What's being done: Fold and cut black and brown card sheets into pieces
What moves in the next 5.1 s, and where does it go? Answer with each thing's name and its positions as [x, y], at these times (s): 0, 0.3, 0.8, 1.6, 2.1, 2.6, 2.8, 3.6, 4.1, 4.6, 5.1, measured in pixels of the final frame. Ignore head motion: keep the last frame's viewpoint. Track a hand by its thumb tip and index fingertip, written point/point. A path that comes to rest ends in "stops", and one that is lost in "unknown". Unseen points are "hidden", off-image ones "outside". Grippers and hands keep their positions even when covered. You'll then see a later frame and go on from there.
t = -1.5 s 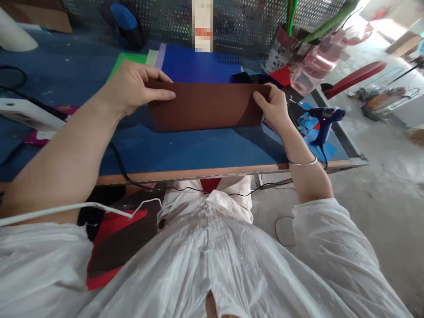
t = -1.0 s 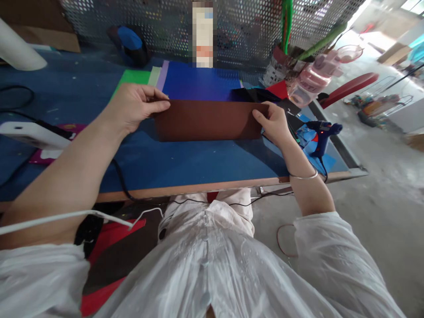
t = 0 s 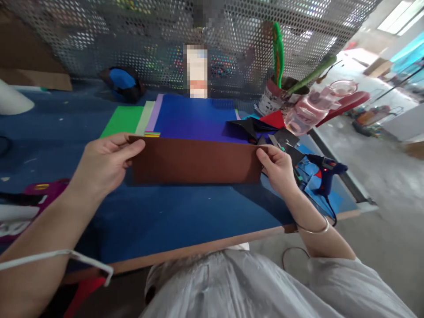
folded brown card sheet: [197, 162] [193, 162] [197, 155] [194, 144] [194, 144] [198, 148] [200, 166] [192, 193] [192, 190] [197, 185] [199, 182]
left hand: [152, 145]/[146, 139] [153, 143]/[146, 138] [167, 161]/[164, 145] [159, 152]/[154, 135] [159, 153]/[153, 137] [165, 154]/[161, 141] [164, 151]/[142, 124] [204, 214]/[218, 206] [200, 212]/[216, 210] stops
right hand: [256, 150]/[252, 150] [247, 158]/[244, 155] [250, 154]/[248, 149] [244, 161]/[244, 162] [243, 162]/[243, 164] [245, 162]/[248, 158] [243, 168]/[243, 155] [222, 198]/[222, 195] [222, 199]/[225, 196] [240, 186]/[243, 184] [250, 179]/[251, 176]

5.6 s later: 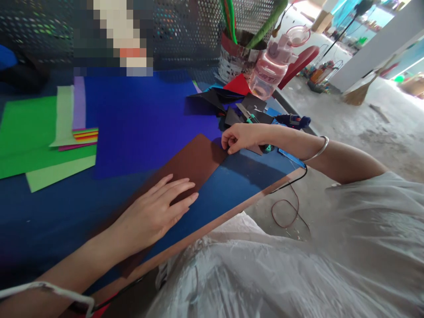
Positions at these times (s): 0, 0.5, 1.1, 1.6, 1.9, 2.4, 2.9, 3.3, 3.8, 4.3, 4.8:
folded brown card sheet: [171, 178] [169, 182] [174, 190] [172, 187] [173, 186] [175, 186] [174, 190] [172, 191] [172, 192] [169, 196] [172, 192]
left hand: [179, 207]/[199, 198] [183, 205]/[197, 198] [206, 184]/[194, 207] [196, 195]/[183, 218] [194, 199]/[181, 223] [186, 215]/[167, 241] [177, 232]/[148, 267] [164, 251]/[126, 300] [145, 267]/outside [124, 237]/[108, 230] [143, 216]/[132, 204]
right hand: [229, 153]/[226, 152] [202, 179]/[204, 173] [202, 178]/[204, 171] [202, 177]/[205, 171] [202, 177]/[205, 171] [203, 177]/[207, 171] [203, 177]/[207, 172] [203, 177]/[208, 172] [204, 177]/[208, 172] [200, 173]/[203, 169] [195, 165]/[185, 146]

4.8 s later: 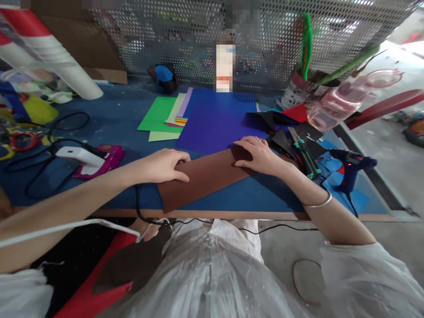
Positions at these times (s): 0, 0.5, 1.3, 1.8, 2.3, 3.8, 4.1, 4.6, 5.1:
folded brown card sheet: [211, 174] [216, 156] [202, 175] [204, 177] [204, 180] [207, 175] [212, 166] [215, 164] [213, 162]
black and green utility knife: [304, 153] [304, 153] [303, 149] [302, 147] [298, 168] [287, 185] [292, 187] [308, 195] [289, 208]
left hand: [189, 178]/[185, 169] [199, 133]/[190, 147] [205, 149]/[207, 137] [217, 195]/[223, 156] [211, 200]/[222, 156] [211, 194]/[230, 146] [211, 186]/[237, 145] [218, 179]/[239, 146] [217, 179]/[235, 146]
right hand: [234, 162]/[232, 145] [253, 135]/[252, 140] [245, 142]/[239, 140] [297, 160]/[304, 149] [294, 181]/[295, 169] [287, 194]/[284, 180] [290, 197]/[287, 181] [302, 203]/[302, 186] [288, 215]/[280, 198]

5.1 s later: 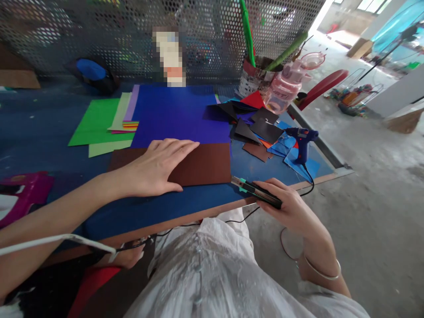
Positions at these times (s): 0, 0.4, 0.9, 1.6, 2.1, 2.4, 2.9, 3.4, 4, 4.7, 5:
folded brown card sheet: [176, 166] [180, 176] [177, 177] [175, 177] [174, 177] [174, 177] [172, 178] [171, 177] [171, 178] [170, 187] [169, 192]
black and green utility knife: [258, 193] [265, 200] [263, 203] [263, 205] [262, 209] [263, 223] [262, 223] [261, 221] [261, 224] [261, 226] [264, 228]
left hand: [185, 183]/[197, 143] [196, 194]/[206, 161] [222, 188]/[238, 181] [222, 186]/[238, 181] [221, 185]/[238, 180] [222, 186]/[237, 179] [221, 188]/[236, 181] [220, 188]/[235, 180] [221, 187]/[235, 179] [223, 189]/[236, 180] [224, 192]/[238, 182]
right hand: [259, 199]/[250, 185] [266, 207]/[256, 189] [267, 211]/[252, 190] [264, 212]/[252, 191] [258, 215]/[260, 219] [258, 221]/[253, 220] [255, 215]/[246, 217] [247, 197]/[246, 225] [242, 200]/[251, 229] [243, 207]/[254, 231] [246, 209]/[257, 231]

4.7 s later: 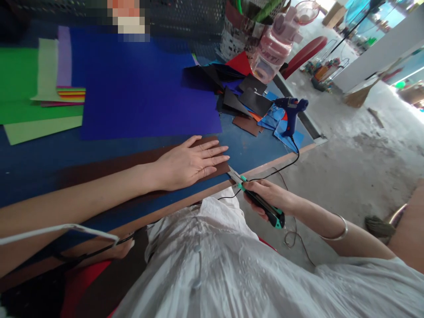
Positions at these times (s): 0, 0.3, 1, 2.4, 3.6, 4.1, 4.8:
folded brown card sheet: [152, 172] [153, 179] [155, 181] [153, 184] [149, 186] [153, 185] [185, 174]
black and green utility knife: [257, 198] [259, 199] [259, 199] [244, 206] [234, 214] [237, 212] [255, 202]
left hand: [216, 168]/[228, 157] [217, 171]/[230, 159] [217, 172]/[231, 161] [214, 170]/[229, 160] [200, 178]/[220, 175] [212, 171]/[221, 141] [229, 148]/[225, 134]
right hand: [238, 183]/[250, 203] [241, 184]/[252, 202] [239, 186]/[253, 203] [226, 195]/[242, 214] [215, 201]/[231, 222] [217, 199]/[234, 217] [236, 187]/[248, 206]

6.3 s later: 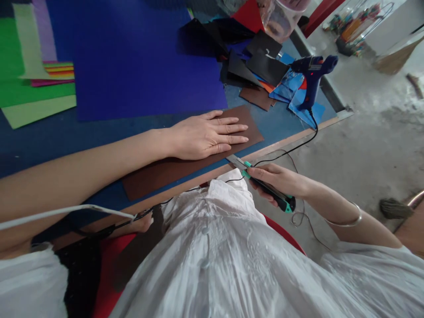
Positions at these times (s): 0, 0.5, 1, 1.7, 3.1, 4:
black and green utility knife: [262, 184] [255, 187] [251, 192] [244, 192] [231, 202] [216, 210]
left hand: [230, 147]/[246, 141] [231, 147]/[247, 141] [231, 148]/[247, 141] [232, 149]/[248, 142] [210, 153]/[230, 144] [211, 154]/[232, 145]
right hand: [243, 169]/[256, 189] [235, 173]/[251, 193] [231, 177]/[246, 197] [224, 178]/[241, 197] [211, 189]/[227, 207] [195, 194]/[214, 214]

